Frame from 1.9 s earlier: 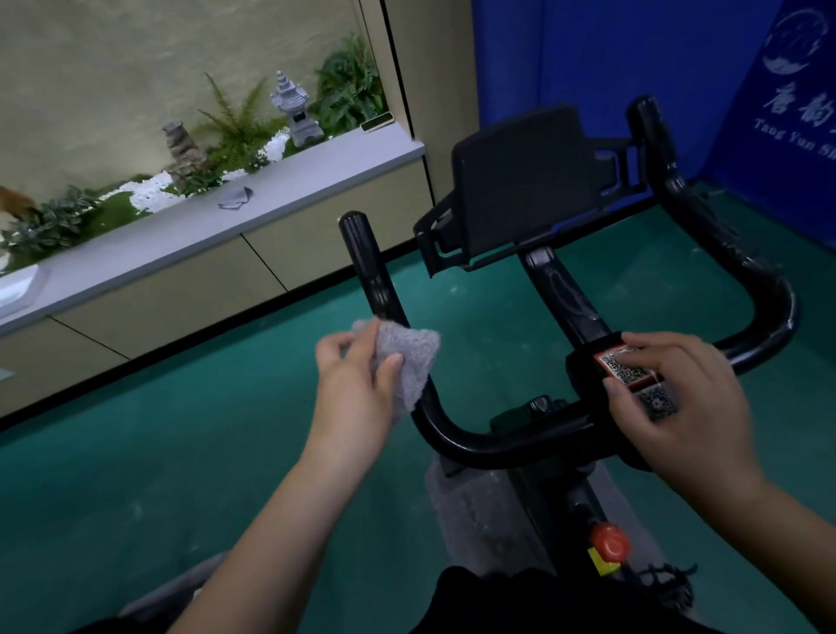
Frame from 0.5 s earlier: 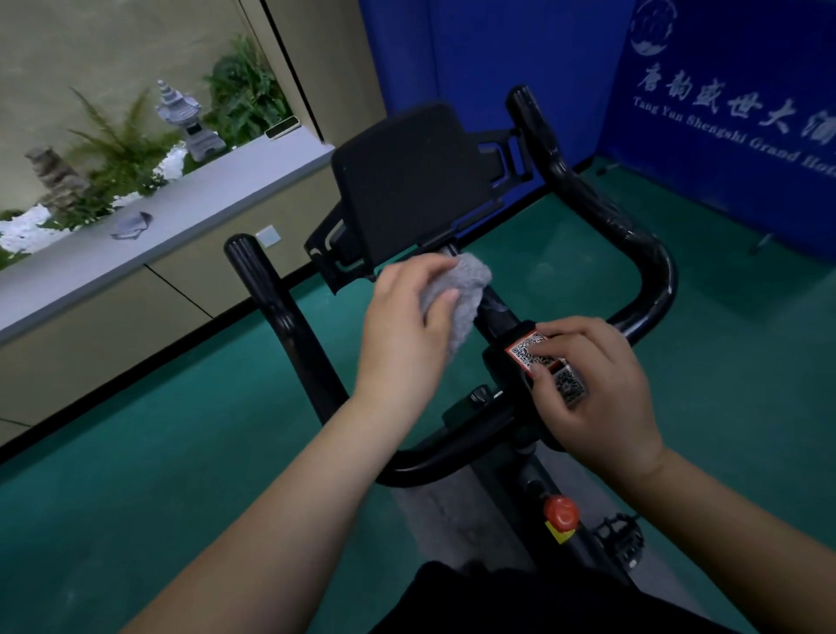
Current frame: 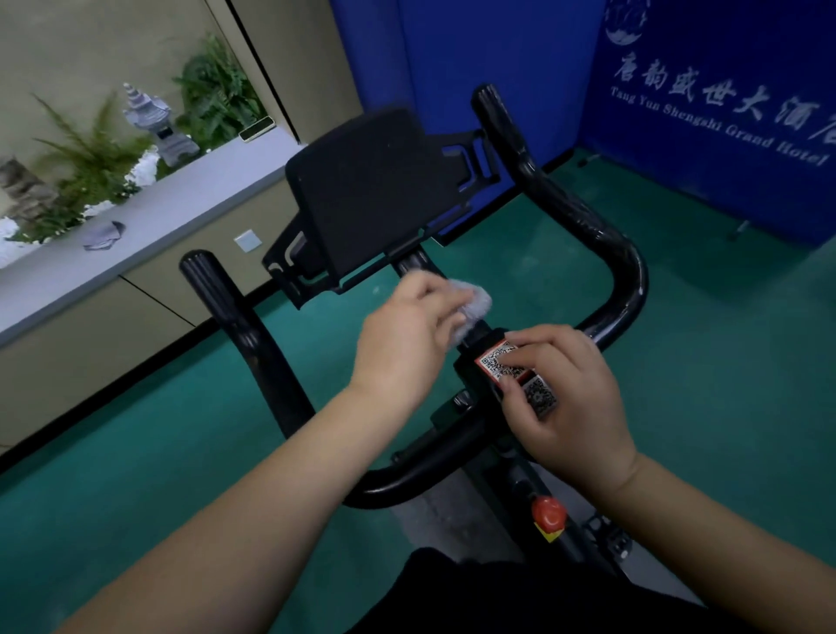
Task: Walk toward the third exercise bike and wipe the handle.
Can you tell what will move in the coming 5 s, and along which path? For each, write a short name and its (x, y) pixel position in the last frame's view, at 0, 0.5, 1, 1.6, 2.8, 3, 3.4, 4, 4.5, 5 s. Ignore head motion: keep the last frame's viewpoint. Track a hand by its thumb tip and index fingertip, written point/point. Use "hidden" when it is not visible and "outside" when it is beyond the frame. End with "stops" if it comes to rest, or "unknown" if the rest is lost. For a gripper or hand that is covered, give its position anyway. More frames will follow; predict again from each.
gray cleaning rag: (469, 306) (447, 282) (481, 308) (592, 339) (599, 297) (657, 195) (595, 254) (487, 108) (513, 160) (621, 267)
left hand: (460, 312)/(473, 291) (433, 291)/(437, 269) (464, 311)/(472, 280) (466, 411)/(460, 393) (461, 419)/(447, 438) (463, 421)/(451, 439) (473, 411)/(457, 429) (482, 413)/(460, 425) (482, 411)/(458, 416) (482, 411)/(461, 417)
right hand: (508, 371)/(506, 361) (508, 372)/(504, 358) (513, 348)/(501, 336) (594, 302)/(611, 284) (581, 259)/(596, 270) (713, 144)/(680, 180) (587, 244)/(616, 221) (479, 112)/(503, 112) (507, 167)/(536, 153) (608, 261)/(633, 266)

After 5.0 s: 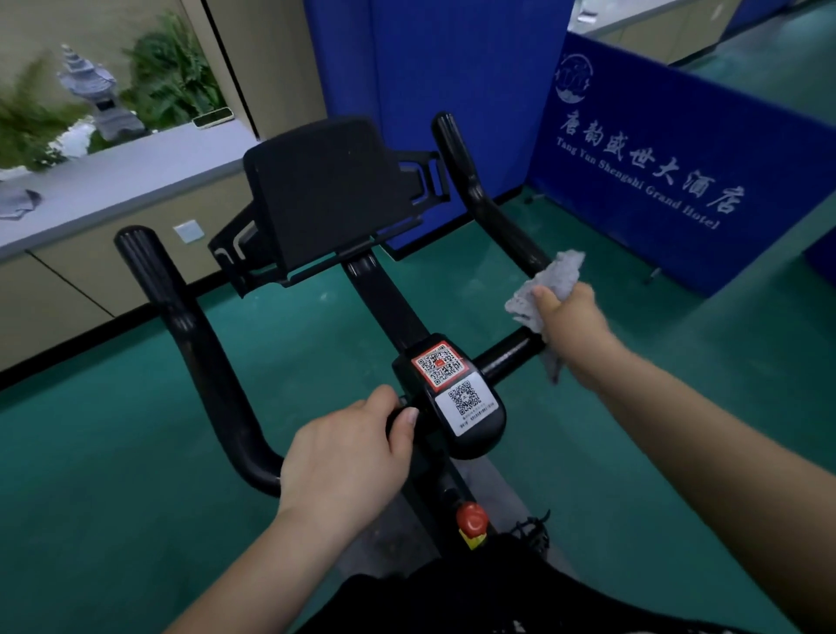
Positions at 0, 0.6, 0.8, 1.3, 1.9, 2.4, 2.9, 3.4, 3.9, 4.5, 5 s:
gray cleaning rag: (547, 290) (583, 282) (534, 293) (505, 386) (541, 358) (518, 382) (539, 295) (491, 221) (513, 234) (564, 447) outside
left hand: (415, 407)/(395, 413) (413, 415)/(394, 420) (411, 414)/(394, 418) (412, 417)/(392, 420) (412, 415)/(394, 417) (414, 417)/(395, 421) (412, 415)/(390, 432) (408, 416)/(389, 431) (410, 414)/(388, 429) (407, 461)/(413, 412) outside
right hand: (536, 283)/(557, 290) (584, 282)/(592, 271) (525, 294)/(540, 277) (514, 353)/(496, 366) (568, 324)/(539, 322) (553, 342)/(517, 346) (541, 254)/(531, 264) (458, 226)/(479, 195) (516, 224)/(507, 207) (575, 430)/(594, 388) outside

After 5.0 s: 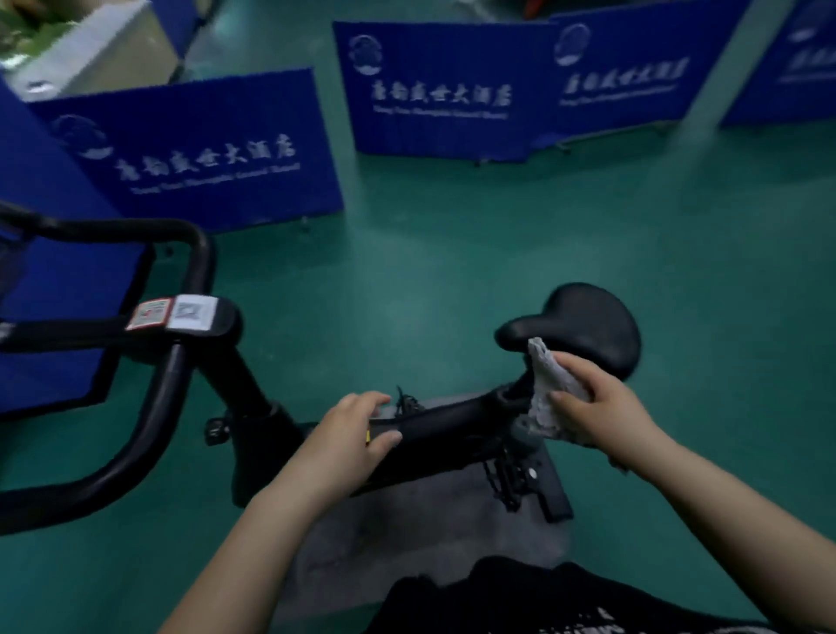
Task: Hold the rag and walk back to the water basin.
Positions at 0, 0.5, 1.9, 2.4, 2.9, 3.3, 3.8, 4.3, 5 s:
gray cleaning rag: (550, 395) outside (802, 211) (646, 148) (503, 110) (382, 106) (258, 113) (134, 126) outside
left hand: (399, 430)/(391, 394) (673, 489)/(658, 453) (701, 246)/(679, 235) (601, 198)/(578, 194) (466, 160)/(445, 159) (374, 159)/(353, 165) (264, 166)/(242, 171) (119, 182)/(95, 190) outside
right hand: (554, 394)/(539, 356) outside (804, 209)/(783, 191) (645, 148)/(626, 136) (502, 108)/(484, 100) (380, 105)/(363, 100) (256, 111)/(237, 109) (129, 123)/(106, 122) outside

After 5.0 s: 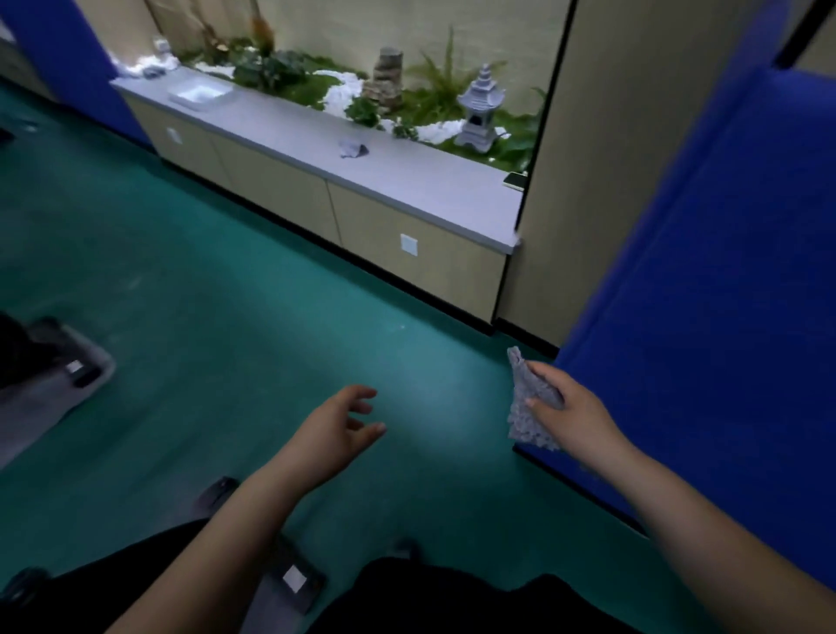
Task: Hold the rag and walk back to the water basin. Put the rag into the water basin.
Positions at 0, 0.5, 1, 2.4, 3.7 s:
gray cleaning rag: (529, 405) (440, 248) (383, 166) (220, 69) (185, 50)
left hand: (383, 426)/(374, 394) (338, 270)/(331, 255) (306, 190)/(297, 184) (166, 84)/(160, 85) (158, 58)/(158, 57)
right hand: (528, 396)/(521, 361) (436, 242)/(431, 223) (380, 160)/(374, 149) (217, 65)/(212, 62) (186, 50)/(186, 50)

